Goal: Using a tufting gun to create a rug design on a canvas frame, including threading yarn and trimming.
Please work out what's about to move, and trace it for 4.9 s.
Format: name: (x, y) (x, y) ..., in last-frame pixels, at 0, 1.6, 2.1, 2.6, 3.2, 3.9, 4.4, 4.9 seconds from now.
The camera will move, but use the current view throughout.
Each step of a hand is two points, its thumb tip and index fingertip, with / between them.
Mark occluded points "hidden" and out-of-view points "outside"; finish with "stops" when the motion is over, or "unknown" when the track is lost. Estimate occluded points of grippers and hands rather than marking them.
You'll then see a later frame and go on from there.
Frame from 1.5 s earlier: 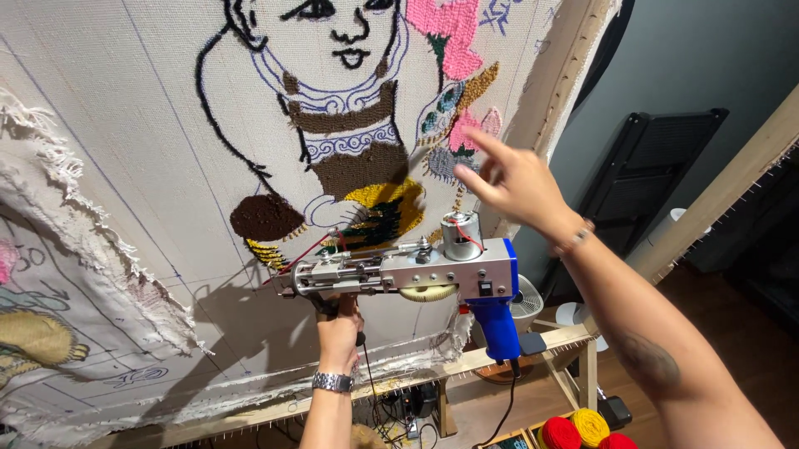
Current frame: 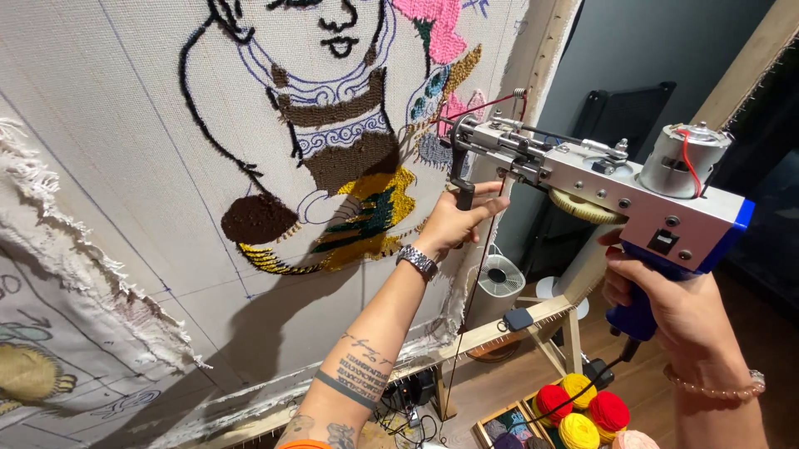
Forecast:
silver and blue tufting gun: (599, 191) (483, 165) (502, 170) (574, 204) (587, 190) (579, 183) (581, 188) (574, 186)
left hand: (505, 204)/(503, 185) (467, 217)/(470, 206) (468, 219)/(475, 204) (481, 226)/(489, 210) (493, 193)/(495, 188) (494, 187)/(491, 189) (494, 193)/(491, 193) (491, 200)/(486, 197)

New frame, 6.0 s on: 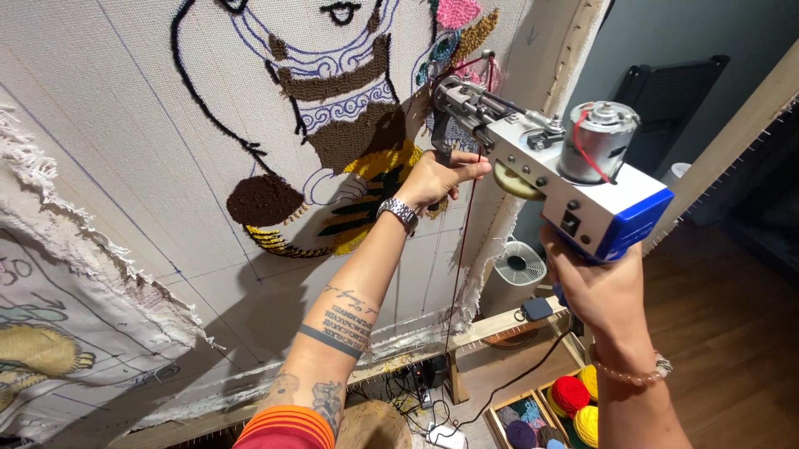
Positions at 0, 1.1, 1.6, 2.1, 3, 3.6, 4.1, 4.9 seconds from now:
silver and blue tufting gun: (543, 160) (545, 160) (531, 153) (539, 141) (613, 186) (650, 190) (601, 181) (598, 178)
left hand: (489, 168)/(485, 163) (479, 164)/(476, 159) (477, 163)/(472, 153) (478, 154)/(473, 140) (515, 189)/(519, 171) (538, 203)/(533, 203) (514, 208)/(507, 208) (524, 198)/(519, 191)
right hand: (545, 240)/(559, 224) (568, 206)/(563, 210) (515, 209)/(530, 247) (525, 197)/(529, 226) (611, 265)/(595, 244) (648, 274)/(629, 252) (610, 258)/(593, 242) (605, 251)/(594, 236)

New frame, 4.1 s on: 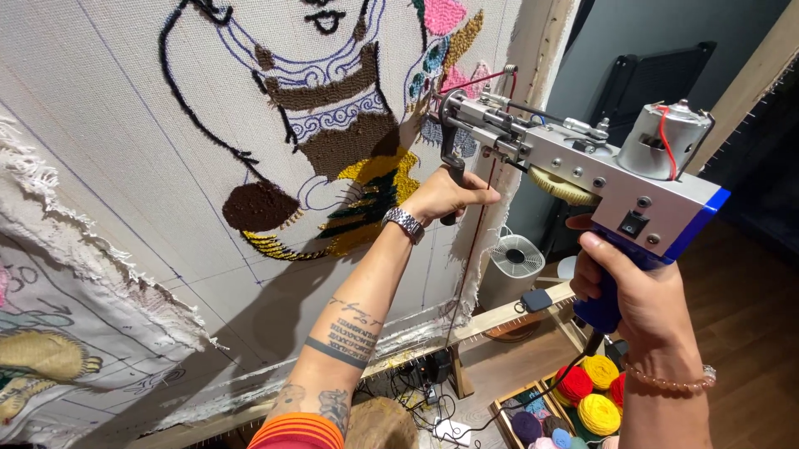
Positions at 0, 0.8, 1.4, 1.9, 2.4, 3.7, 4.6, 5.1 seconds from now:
silver and blue tufting gun: (577, 166) (573, 163) (572, 162) (557, 155) (532, 152) (512, 150) (520, 142) (523, 134)
left hand: (498, 197)/(492, 197) (506, 187)/(502, 181) (508, 184)/(505, 176) (501, 171)/(497, 169) (482, 149)/(479, 150) (464, 150)/(463, 131) (462, 146)/(460, 134) (459, 142)/(456, 130)
right hand: (584, 238)/(569, 224) (579, 231)/(570, 219) (582, 229)/(572, 216) (565, 222)/(560, 210) (549, 207)/(555, 162) (549, 219)/(564, 207) (521, 210)/(529, 184) (520, 198)/(525, 184)

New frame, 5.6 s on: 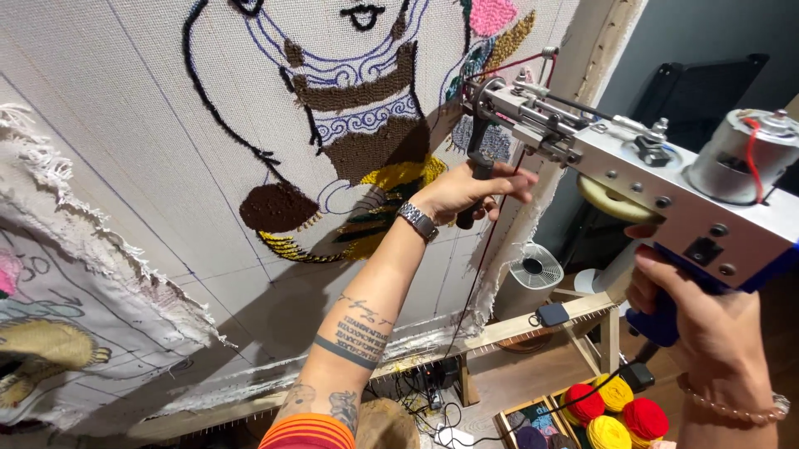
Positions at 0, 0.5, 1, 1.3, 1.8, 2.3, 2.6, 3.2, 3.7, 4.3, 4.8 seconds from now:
silver and blue tufting gun: (637, 183) (709, 195) (664, 193) (652, 184) (593, 166) (593, 155) (602, 150) (698, 194) (689, 207) (647, 184) (590, 164)
left hand: (517, 182)/(533, 177) (565, 198)/(566, 196) (551, 200)/(551, 200) (544, 196)/(547, 189) (530, 167)/(523, 155) (524, 154)/(520, 138) (525, 157)/(527, 140) (566, 186)/(564, 189) (560, 214)/(552, 214) (526, 207)/(519, 206) (521, 175)/(520, 166)
right hand: (640, 259)/(632, 235) (708, 284)/(695, 269) (679, 275)/(667, 257) (666, 265)/(655, 248) (600, 246)/(610, 234) (598, 230)/(610, 215) (610, 230)/(619, 209) (695, 277)/(706, 295) (699, 287)/(706, 284) (665, 265)/(674, 253) (599, 248)/(606, 225)

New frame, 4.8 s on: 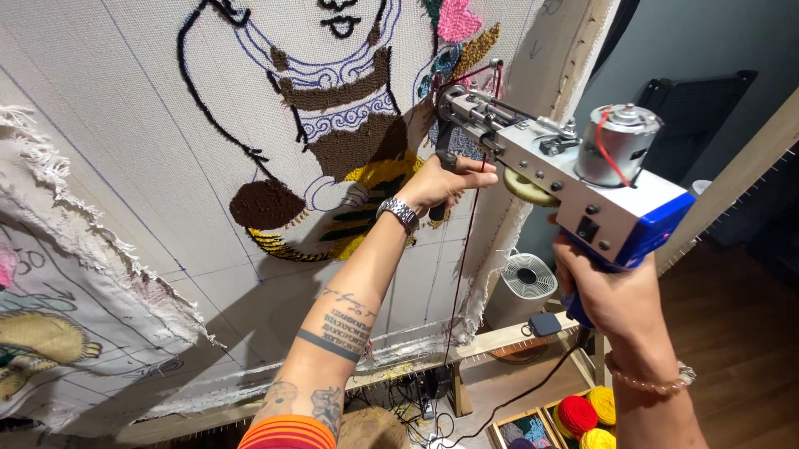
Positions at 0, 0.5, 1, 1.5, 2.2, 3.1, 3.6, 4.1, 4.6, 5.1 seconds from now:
silver and blue tufting gun: (553, 168) (547, 158) (592, 179) (679, 229) (412, 208) (388, 238) (400, 239) (460, 244) (540, 263) (535, 287)
left hand: (493, 179)/(494, 171) (487, 165)/(489, 150) (508, 176)/(504, 173) (554, 212)/(549, 201) (335, 244)/(327, 291) (311, 264)/(325, 267) (329, 274)/(334, 279) (372, 274)/(395, 271) (431, 280)/(423, 280) (427, 322)/(427, 302)
right hand: (557, 246)/(564, 225) (550, 230)/(561, 210) (589, 256)/(596, 282) (716, 303)/(685, 294) (495, 139)/(485, 139) (453, 108)/(451, 101) (471, 143)/(479, 150) (541, 288)/(517, 260) (561, 316)/(563, 316) (562, 341)/(550, 337)

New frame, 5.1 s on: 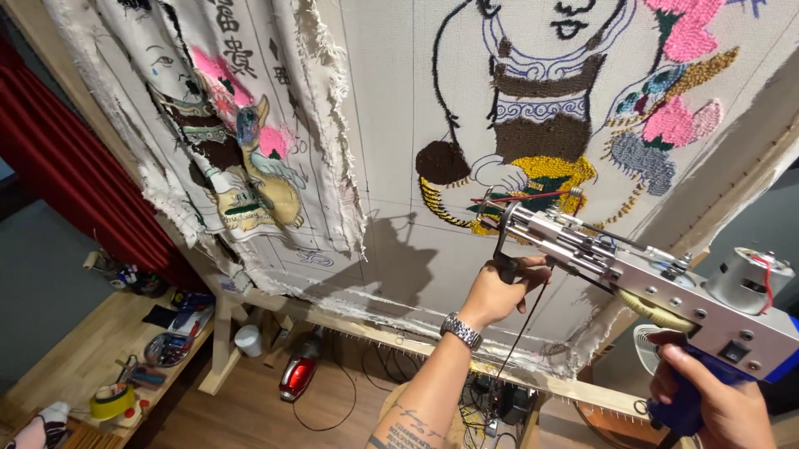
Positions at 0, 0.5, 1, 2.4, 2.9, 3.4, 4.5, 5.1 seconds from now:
silver and blue tufting gun: (662, 287) (735, 325) outside (760, 234) (751, 232) (734, 222) (683, 201) (701, 194)
left hand: (541, 276)/(547, 264) (595, 281)/(595, 286) (660, 267)/(659, 274) (655, 209)/(661, 211) (648, 206)/(648, 211) (642, 203)/(640, 208) (618, 192)/(635, 182) (631, 183)/(644, 181)
right hand: (670, 347)/(659, 342) (732, 394)/(718, 384) outside/(782, 376) (724, 287)/(727, 286) (715, 285)/(713, 283) (702, 277)/(703, 274) (640, 232)/(647, 240) (667, 241)/(680, 243)

